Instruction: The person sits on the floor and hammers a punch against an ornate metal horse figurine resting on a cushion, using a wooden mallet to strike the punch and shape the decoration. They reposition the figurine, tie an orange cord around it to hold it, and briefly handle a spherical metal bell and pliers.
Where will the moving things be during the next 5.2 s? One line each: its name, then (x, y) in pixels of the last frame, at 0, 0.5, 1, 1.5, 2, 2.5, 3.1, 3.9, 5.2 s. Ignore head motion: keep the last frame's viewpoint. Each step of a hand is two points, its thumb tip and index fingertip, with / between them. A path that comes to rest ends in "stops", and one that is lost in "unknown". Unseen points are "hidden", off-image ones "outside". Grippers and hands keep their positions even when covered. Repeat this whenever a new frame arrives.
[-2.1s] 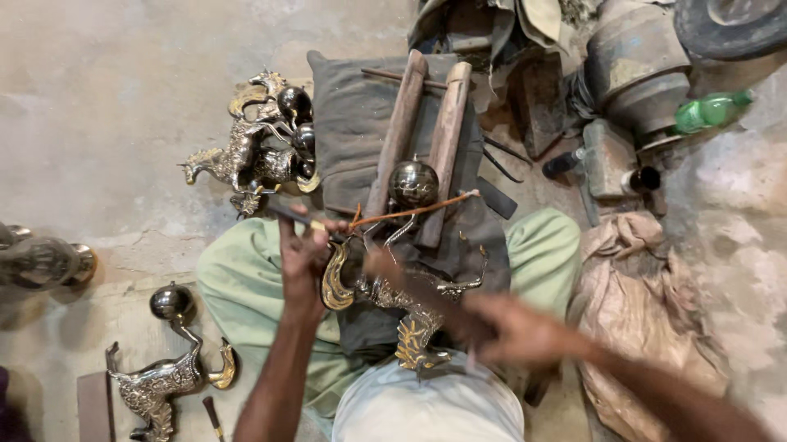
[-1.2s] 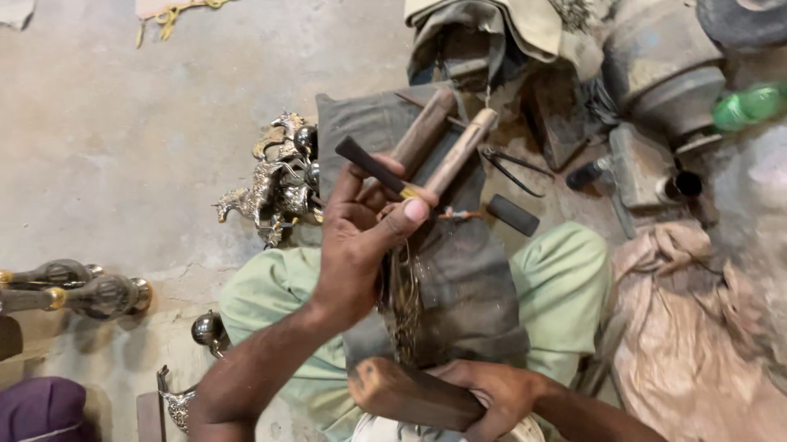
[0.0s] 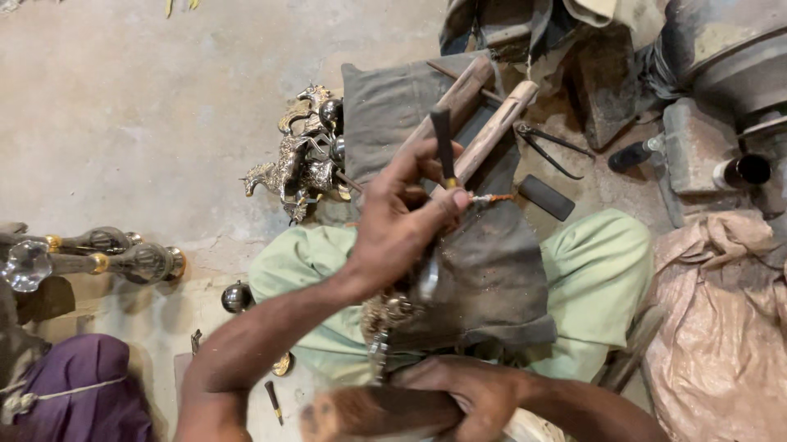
wooden mallet stick: (391, 414) (398, 414) (485, 104) (430, 106) (450, 93) (563, 191) (607, 194) (578, 227) (559, 107)
black punch with yellow band: (445, 150) (384, 159) (364, 173) (355, 171) (449, 196) (490, 158) (503, 173) (505, 183) (451, 151)
ornate metal horse figurine on a ball: (396, 307) (408, 297) (402, 297) (384, 290) (439, 314) (437, 298) stops
wooden clamp with orange cord: (465, 139) (465, 139) (449, 145) (448, 138) (453, 144) (460, 134) stops
left hand: (464, 196)/(456, 149) (414, 197)/(403, 156) (398, 206)/(383, 167) (392, 199)/(373, 164) (480, 224)/(467, 191) (465, 184)/(490, 136) (472, 195)/(505, 158) (472, 204)/(514, 177) (450, 189)/(447, 151)
right hand: outside/(397, 417) (463, 438)/(431, 396) (449, 140)/(473, 104) (445, 131)/(423, 78) (438, 135)/(453, 77) (537, 229)/(563, 179) (566, 243)/(584, 206) (551, 263)/(572, 236) (616, 160)/(584, 102)

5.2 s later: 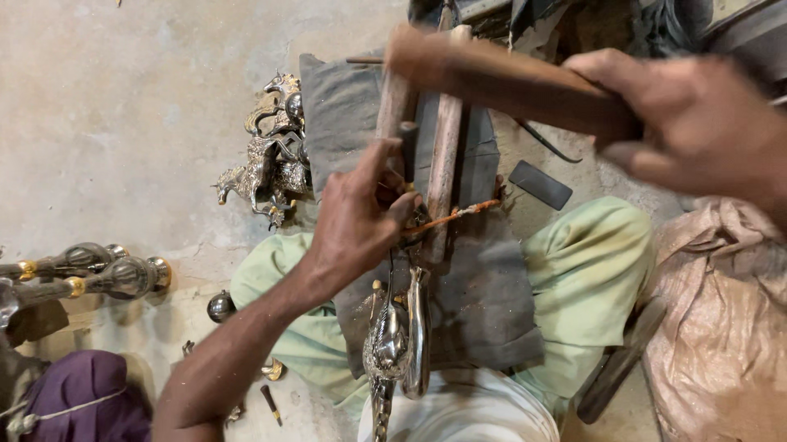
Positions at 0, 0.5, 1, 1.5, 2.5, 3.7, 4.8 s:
wooden mallet stick: (535, 91) (553, 149) (564, 224) (572, 226) (559, 85) (546, 101) (614, 234)
black punch with yellow band: (408, 153) (444, 156) (478, 196) (476, 182) (437, 145) (441, 148) (477, 204)
left hand: (411, 198)/(403, 154) (427, 191)/(441, 144) (434, 214)/(483, 186) (437, 213)/(482, 168) (418, 188)/(433, 138) (430, 188)/(438, 135) (435, 221)/(487, 196)
right hand: (604, 154)/(565, 85) (572, 196)/(574, 139) (529, 268)/(555, 232) (545, 261)/(575, 232) (576, 154)/(574, 97) (575, 160)/(580, 100) (563, 250)/(595, 229)

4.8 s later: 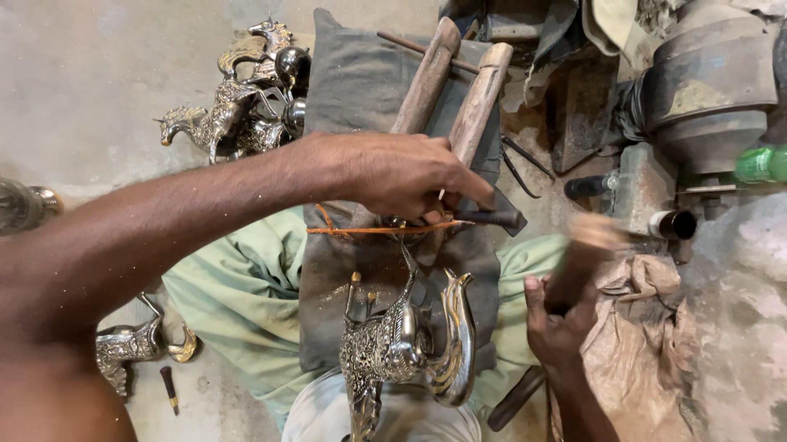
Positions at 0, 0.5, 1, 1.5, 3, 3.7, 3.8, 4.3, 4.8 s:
wooden mallet stick: (575, 270) (610, 215) (597, 144) (518, 92) (576, 202) (665, 147) (575, 172) (564, 68) (493, 13)
black punch with yellow band: (486, 217) (485, 181) (468, 160) (409, 139) (468, 193) (462, 166) (460, 166) (423, 141) (386, 135)
left hand: (439, 224)/(497, 211) (445, 209)/(499, 164) (438, 198)/(476, 145) (412, 180)/(403, 127) (430, 218)/(484, 182) (432, 207)/(478, 162) (431, 210)/(476, 164) (416, 178)/(427, 120) (401, 179)/(391, 140)
right hand: (528, 276)/(559, 263) (545, 251)/(577, 226) (578, 221)/(586, 180) (626, 122)/(599, 79) (578, 242)/(603, 212) (586, 218)/(611, 201) (592, 211)/(607, 180) (589, 147)/(582, 82) (596, 55)/(560, 29)

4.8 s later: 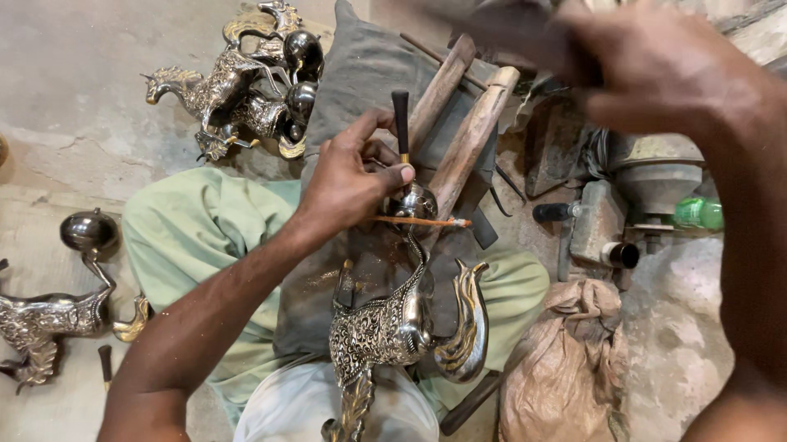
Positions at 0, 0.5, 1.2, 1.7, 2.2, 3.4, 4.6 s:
wooden mallet stick: (516, 34) (559, 80) (550, 181) (555, 187) (573, 125) (460, 82) (526, 227)
black punch with yellow band: (402, 128) (431, 130) (455, 179) (443, 154) (448, 144) (322, 158) (456, 190)
left hand: (410, 172)/(405, 134) (424, 175)/(434, 118) (423, 200)/(467, 164) (427, 185)/(461, 149) (433, 184)/(468, 132) (338, 195)/(330, 162) (429, 215)/(463, 172)
right hand: (601, 89)/(573, 61) (606, 153)/(590, 117) (584, 216)/(605, 184) (599, 213)/(611, 182) (587, 168)/(602, 138) (496, 176)/(495, 141) (486, 272)/(516, 247)

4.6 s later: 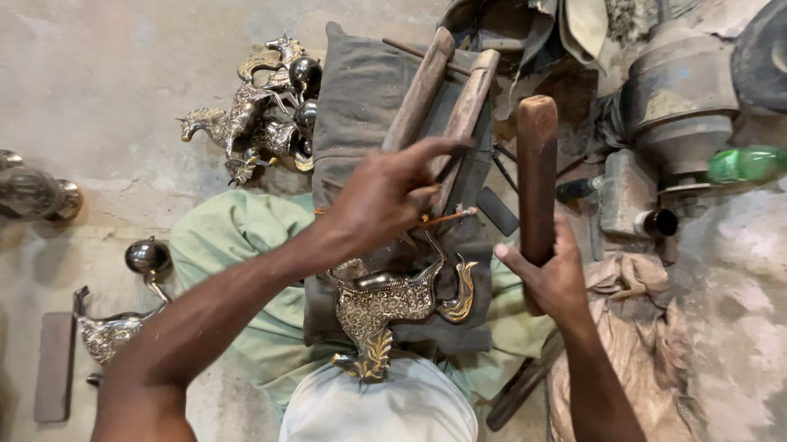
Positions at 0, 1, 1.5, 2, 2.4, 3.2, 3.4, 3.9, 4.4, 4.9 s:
wooden mallet stick: (536, 196) (539, 232) (510, 256) (522, 239) (529, 194) (460, 144) (481, 159) (577, 131) (574, 197) (528, 240)
black punch with yellow band: (450, 165) (476, 188) (479, 205) (479, 198) (462, 175) (392, 190) (393, 193) (447, 168) (467, 187) (467, 195)
left hand: (428, 193)/(454, 146) (440, 192)/(484, 178) (446, 204)/(487, 201) (441, 194)/(487, 190) (421, 193)/(472, 162) (411, 198)/(389, 180) (414, 201)/(386, 185) (416, 189)/(450, 148) (432, 201)/(478, 176) (436, 201)/(472, 191)
right hand: (501, 247)/(530, 218) (511, 265)/(535, 246) (490, 280)/(519, 261) (504, 262)/(529, 244) (536, 233)/(554, 201) (564, 172)/(551, 110) (569, 193)/(561, 124) (577, 176)/(603, 147) (549, 234)/(568, 218) (515, 259)/(545, 239)

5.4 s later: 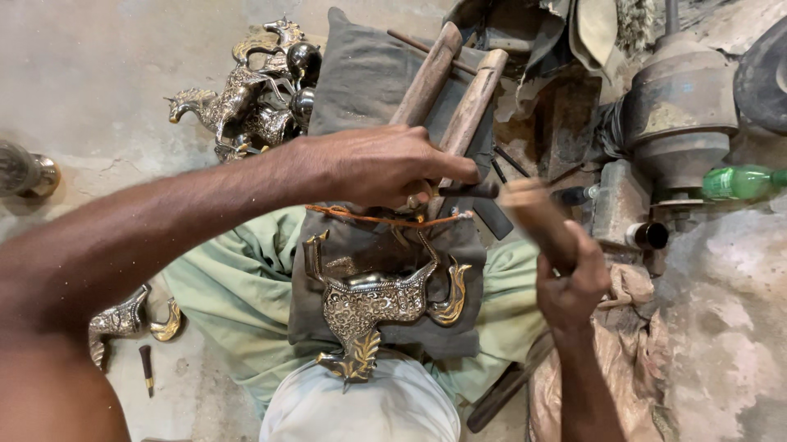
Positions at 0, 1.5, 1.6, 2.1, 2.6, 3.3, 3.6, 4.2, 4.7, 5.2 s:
wooden mallet stick: (544, 228) (518, 120) (529, 151) (599, 136) (549, 236) (560, 242) (659, 242) (574, 163) (505, 40) (474, 111)
black punch with yellow band: (465, 190) (401, 161) (403, 168) (442, 161) (458, 195) (456, 186) (463, 196) (444, 170) (391, 155) (376, 165)
left hand: (424, 193)/(468, 182) (411, 188)/(396, 141) (410, 183)/(400, 133) (408, 183)/(441, 139) (413, 206)/(468, 182) (417, 196)/(476, 182) (421, 196)/(478, 184) (403, 181)/(457, 154) (396, 180)/(388, 138) (397, 190)/(375, 161)
right hand: (543, 230)/(571, 208) (620, 172)/(632, 129) (612, 176)/(619, 128) (604, 201)/(640, 167) (541, 275)/(582, 251) (541, 273)/(579, 254) (577, 249)/(612, 235) (613, 178)/(623, 156) (575, 94)/(573, 22) (573, 124)/(580, 85)

